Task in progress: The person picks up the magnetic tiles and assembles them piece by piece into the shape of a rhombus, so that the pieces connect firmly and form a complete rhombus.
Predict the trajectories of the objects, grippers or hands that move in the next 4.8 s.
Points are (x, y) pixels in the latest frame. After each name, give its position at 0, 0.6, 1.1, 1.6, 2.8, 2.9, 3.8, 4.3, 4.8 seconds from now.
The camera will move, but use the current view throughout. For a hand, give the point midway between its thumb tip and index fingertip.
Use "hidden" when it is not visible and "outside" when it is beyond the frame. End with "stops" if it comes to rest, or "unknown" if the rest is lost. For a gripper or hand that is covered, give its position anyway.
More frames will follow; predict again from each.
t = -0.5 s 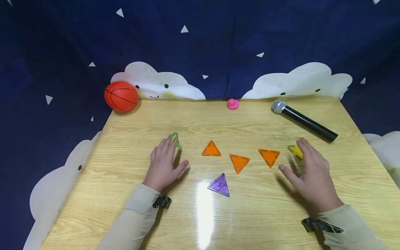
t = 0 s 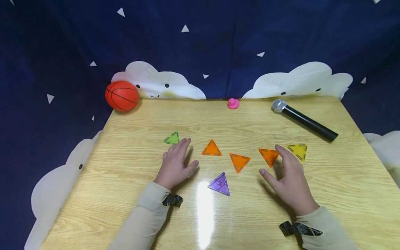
purple triangular magnetic tile: (220, 185) (220, 185) (220, 185) (220, 184) (221, 184) (222, 183) (225, 180) (228, 176) (231, 172)
orange triangular magnetic tile: (212, 149) (212, 149) (212, 149) (211, 150) (207, 156) (207, 156) (206, 160) (206, 163) (206, 165)
left hand: (196, 150) (209, 153) (210, 155) (209, 156) (210, 152) (212, 154) (212, 158) (211, 161) (212, 162)
right hand: (270, 158) (244, 173) (229, 183) (226, 188) (226, 188) (227, 188) (230, 183) (235, 178) (238, 172)

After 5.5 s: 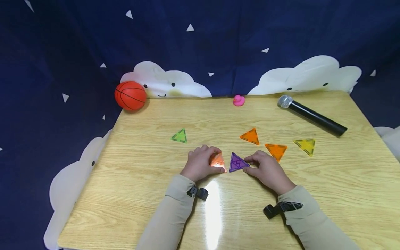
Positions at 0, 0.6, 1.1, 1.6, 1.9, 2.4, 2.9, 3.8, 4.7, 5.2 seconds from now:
purple triangular magnetic tile: (237, 163) (235, 165) (234, 166) (235, 161) (238, 159) (242, 155) stops
orange triangular magnetic tile: (218, 163) (220, 163) (220, 163) (221, 162) (227, 162) (233, 160) (235, 161) (231, 162) stops
left hand: (224, 161) (226, 162) (226, 162) (227, 161) (231, 160) (236, 158) (232, 156) (194, 136) (182, 136) (184, 135)
right hand: (245, 165) (245, 166) (243, 164) (245, 158) (247, 154) (251, 148) stops

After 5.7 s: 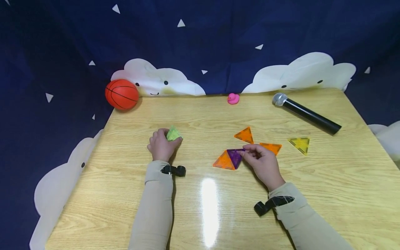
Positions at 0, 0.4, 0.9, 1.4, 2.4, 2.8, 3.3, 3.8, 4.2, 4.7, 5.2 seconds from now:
green triangular magnetic tile: (173, 135) (180, 131) (180, 131) (178, 132) (186, 137) (186, 136) (187, 139) (197, 145) (202, 148) (209, 152) (211, 154)
left hand: (177, 135) (177, 134) (183, 128) (181, 128) (186, 131) (187, 136) (189, 137) (198, 142) (204, 145) (211, 148) (214, 150)

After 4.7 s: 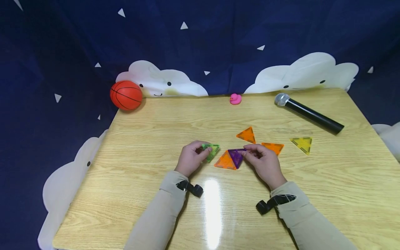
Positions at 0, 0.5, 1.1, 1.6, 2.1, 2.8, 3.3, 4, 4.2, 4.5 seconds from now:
green triangular magnetic tile: (211, 151) (214, 153) (215, 155) (215, 155) (215, 155) (222, 156) (224, 156) (224, 156) (225, 156) (227, 158)
left hand: (213, 148) (216, 149) (218, 151) (218, 151) (218, 151) (223, 153) (225, 153) (226, 154) stops

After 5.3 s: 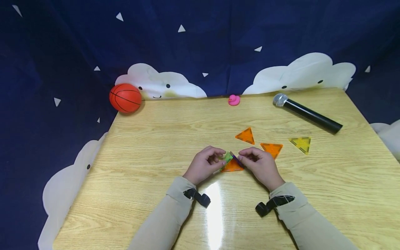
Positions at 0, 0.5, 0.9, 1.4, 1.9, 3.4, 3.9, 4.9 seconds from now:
purple triangular magnetic tile: (236, 160) (236, 163) (234, 162) (229, 158) (221, 153) (192, 138) stops
orange triangular magnetic tile: (233, 166) (233, 169) (232, 168) (228, 165) (221, 159) (193, 146) stops
green triangular magnetic tile: (227, 158) (226, 160) (225, 161) (220, 158) (213, 153) (185, 144) stops
orange triangular magnetic tile: (246, 136) (246, 136) (246, 136) (246, 136) (246, 136) (240, 147) (241, 155) (250, 178)
left hand: (228, 158) (233, 159) (232, 160) (227, 157) (219, 152) (189, 140) (188, 139) (211, 147)
right hand: (240, 155) (237, 158) (240, 156) (242, 154) (240, 151) (240, 156) (243, 161) (249, 179)

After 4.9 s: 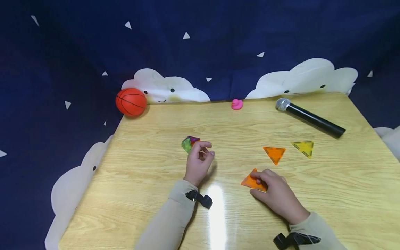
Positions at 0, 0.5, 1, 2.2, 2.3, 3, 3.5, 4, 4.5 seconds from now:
orange triangular magnetic tile: (252, 181) (255, 180) (256, 180) (258, 178) (257, 178) (256, 179) (254, 177) (247, 171) (245, 167)
orange triangular magnetic tile: (275, 153) (275, 153) (275, 153) (274, 151) (275, 149) (268, 149) (253, 155) (240, 154) (231, 153)
left hand: (214, 149) (242, 150) (258, 149) (270, 151) (269, 151) (263, 145) (250, 150) (238, 151) (229, 149)
right hand: (251, 182) (257, 181) (258, 182) (258, 181) (258, 181) (259, 181) (258, 180) (251, 174) (251, 171)

